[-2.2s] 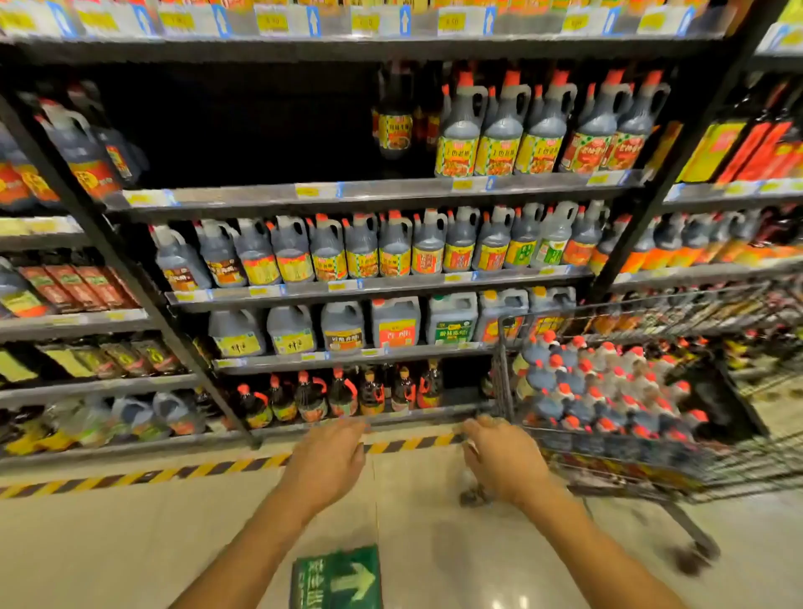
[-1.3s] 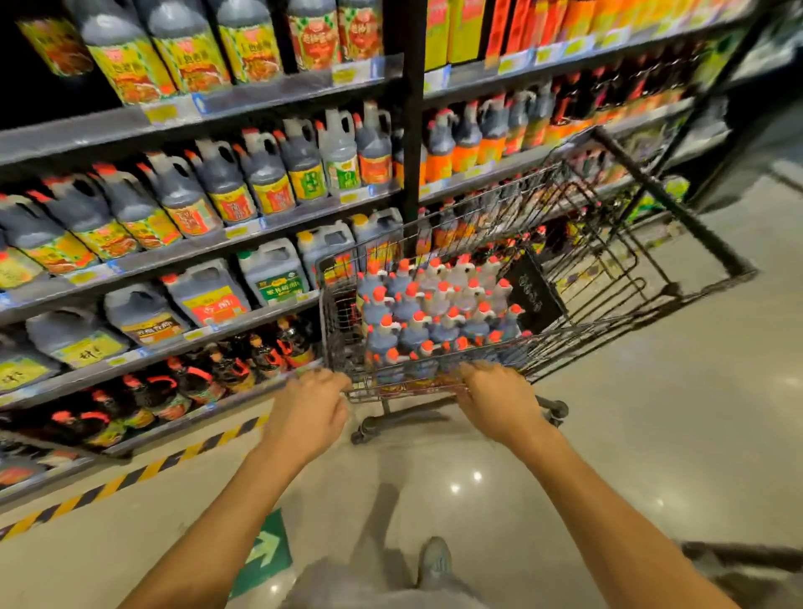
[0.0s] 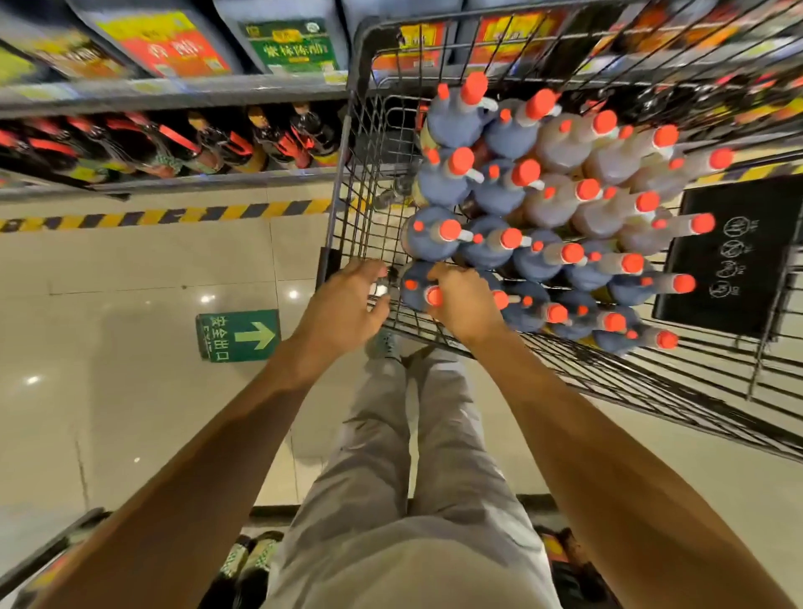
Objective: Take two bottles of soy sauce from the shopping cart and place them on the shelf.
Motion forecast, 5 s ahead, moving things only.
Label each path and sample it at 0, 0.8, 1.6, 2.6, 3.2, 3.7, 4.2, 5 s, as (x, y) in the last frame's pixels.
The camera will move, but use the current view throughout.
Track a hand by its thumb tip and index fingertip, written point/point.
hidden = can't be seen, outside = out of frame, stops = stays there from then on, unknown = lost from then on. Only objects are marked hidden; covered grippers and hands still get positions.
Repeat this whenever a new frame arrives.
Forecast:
red-label soy sauce bottle: (420, 288) (429, 240) (380, 233) (374, 228) (348, 241) (296, 244) outside hidden
red-label soy sauce bottle: (487, 291) (487, 291) (457, 290) (440, 300) (505, 261) (530, 197) (73, 167) hidden
left hand: (385, 296)/(383, 271) (438, 296)/(416, 217) (414, 255)/(378, 221) (406, 252)/(371, 219) (391, 258)/(355, 219) (355, 253)/(306, 179) outside unknown
right hand: (432, 306)/(431, 283) (466, 193)/(460, 188) (461, 304)/(465, 287) (461, 327)/(430, 280) (513, 290)/(524, 227) (582, 140)/(512, 141) outside unknown

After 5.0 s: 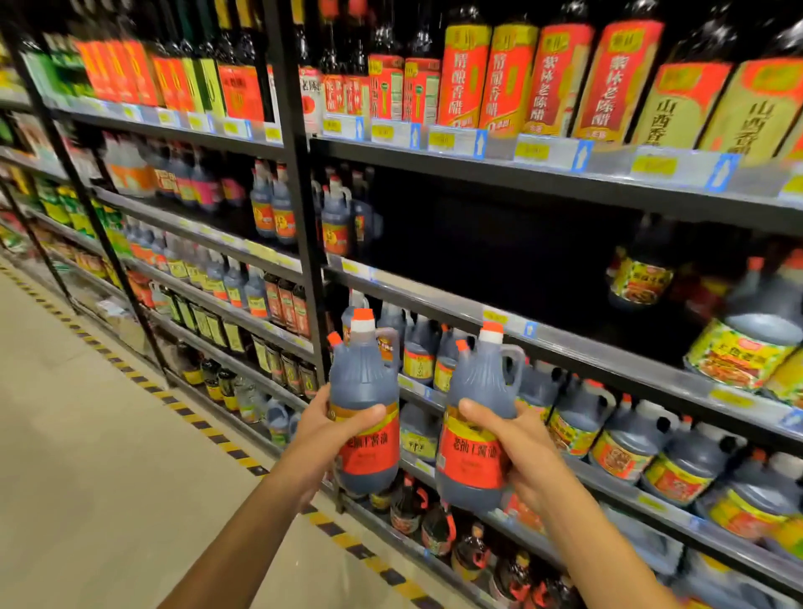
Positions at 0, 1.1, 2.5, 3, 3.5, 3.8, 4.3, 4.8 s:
red-label soy sauce bottle: (365, 411) (359, 216) (375, 231) stops
red-label soy sauce bottle: (478, 426) (395, 262) (393, 262) (391, 225) (403, 235) (414, 240) (411, 239) (407, 237)
left hand: (380, 412)/(362, 377) (359, 234)/(354, 201) (373, 243)/(363, 233) (369, 274)/(347, 268) (367, 277)/(349, 269) (367, 276)/(348, 269) (367, 276)/(347, 270) (361, 282)/(347, 271)
right hand: (463, 413)/(466, 397) (384, 243)/(400, 246) (376, 245)/(401, 247) (366, 236)/(399, 207) (378, 241)/(413, 217) (389, 241)/(429, 230) (392, 246)/(431, 242) (397, 256)/(423, 248)

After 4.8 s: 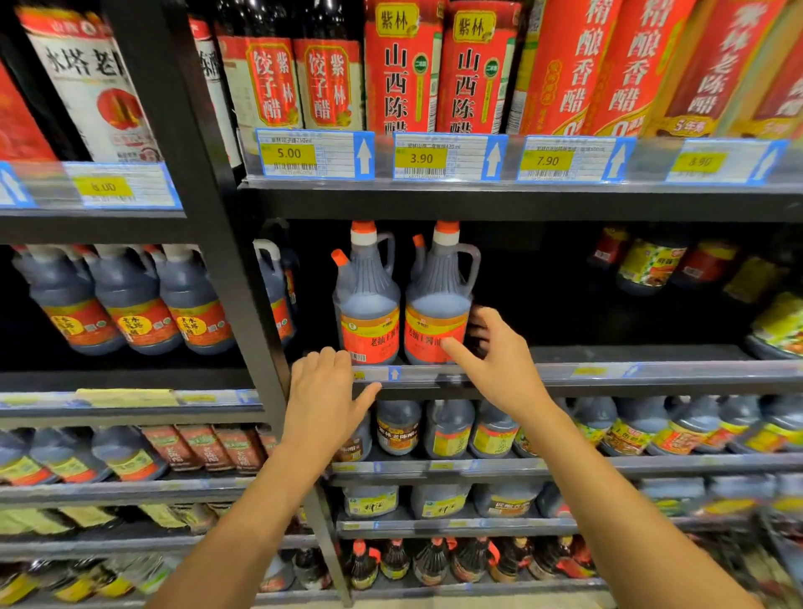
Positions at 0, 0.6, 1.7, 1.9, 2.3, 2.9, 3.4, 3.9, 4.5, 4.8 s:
left hand: (373, 389)/(342, 382) outside outside outside outside outside outside outside outside outside
right hand: (444, 342)/(462, 311) outside outside outside outside outside outside outside outside outside

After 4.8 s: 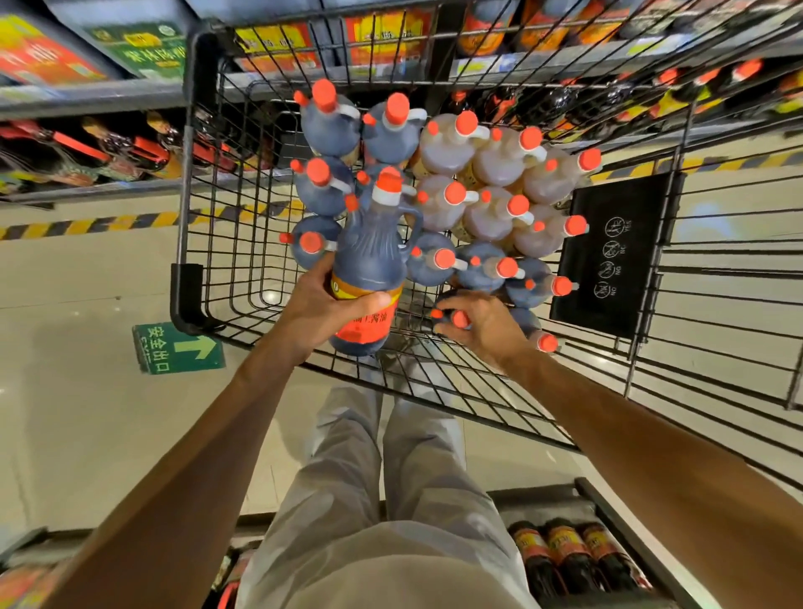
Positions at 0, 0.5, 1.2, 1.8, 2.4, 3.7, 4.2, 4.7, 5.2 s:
red-label soy sauce bottle: (369, 270) (367, 270) (362, 266) (348, 270) (69, 270) hidden hidden hidden hidden
red-label soy sauce bottle: (457, 314) (453, 317) (422, 325) (502, 291) (436, 210) hidden hidden hidden hidden
left hand: (388, 302)/(367, 261) (384, 301)/(364, 259) (379, 300)/(362, 259) (382, 292)/(349, 248) (101, 297)/(144, 170) unknown
right hand: (436, 330)/(439, 314) (442, 343)/(445, 309) (436, 343)/(410, 302) (491, 323)/(512, 265) (407, 131)/(396, 112) unknown

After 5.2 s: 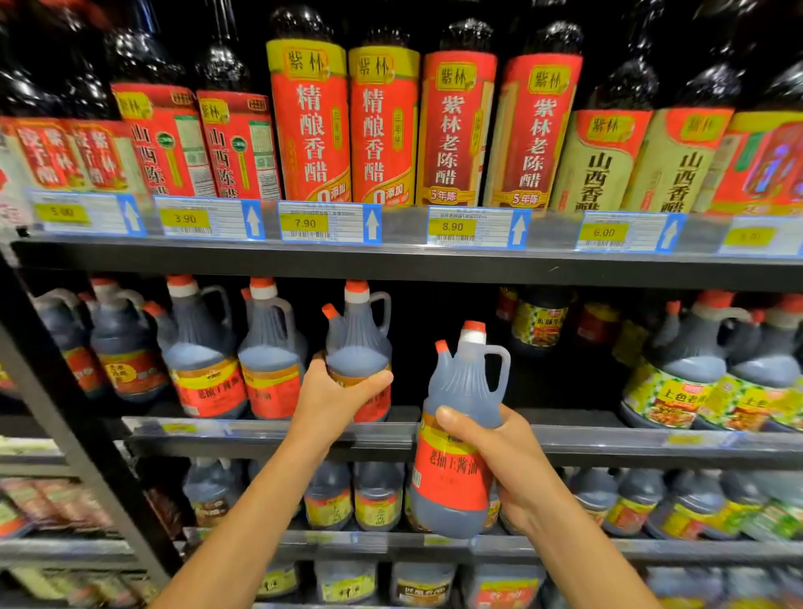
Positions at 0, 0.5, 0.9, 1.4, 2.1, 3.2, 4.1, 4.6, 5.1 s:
red-label soy sauce bottle: (458, 439) (456, 450) (444, 388) (430, 364) (423, 360) (448, 388) hidden hidden hidden
left hand: (386, 374)/(346, 351) (376, 394)/(345, 379) (367, 442)/(330, 439) (365, 443)/(332, 441) (366, 442)/(331, 439) outside unknown
right hand: (443, 423)/(443, 405) (432, 441)/(443, 409) (415, 426)/(443, 349) (400, 387)/(442, 330) (416, 387)/(446, 352) outside unknown

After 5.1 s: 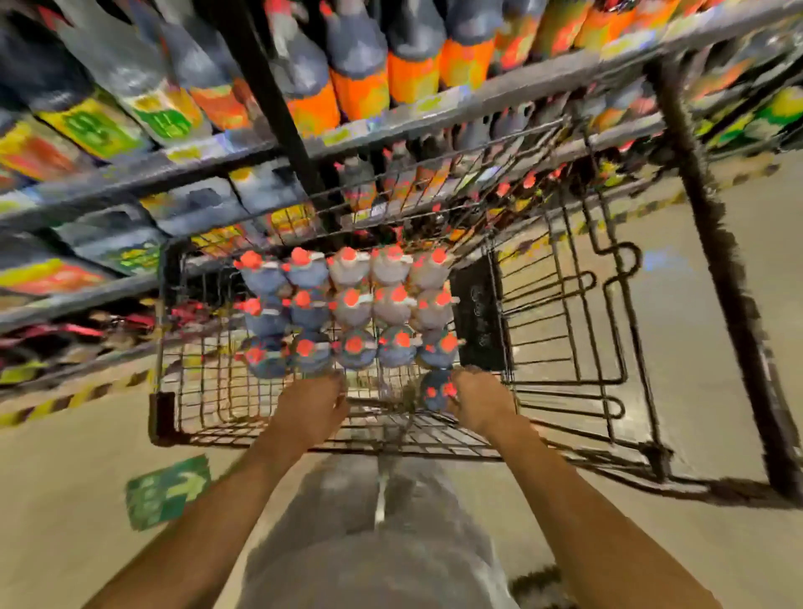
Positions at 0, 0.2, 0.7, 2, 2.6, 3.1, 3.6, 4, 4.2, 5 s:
yellow-label soy sauce bottle: (438, 390) (438, 390) (430, 388) (354, 372) (355, 373) (357, 373) (360, 375) (350, 372) (337, 362) (25, 416)
yellow-label soy sauce bottle: (438, 349) (438, 349) (438, 349) (436, 352) (421, 381) (426, 387) (415, 406) (429, 381) (436, 350) (210, 302)
left hand: (344, 395)/(340, 396) (354, 395)/(352, 398) (366, 405)/(362, 388) (374, 390)/(360, 360) (377, 390)/(356, 359) (376, 395)/(353, 360) (374, 402)/(354, 365) (375, 386)/(352, 355) (364, 363)/(337, 342) outside
right hand: (447, 397)/(453, 384) (432, 400)/(442, 387) (438, 390)/(436, 379) (441, 359)/(441, 341) (413, 390)/(414, 377) (434, 410)/(428, 375) (422, 429)/(404, 382) (424, 412)/(423, 367) (426, 373)/(431, 336) (120, 332)/(136, 301)

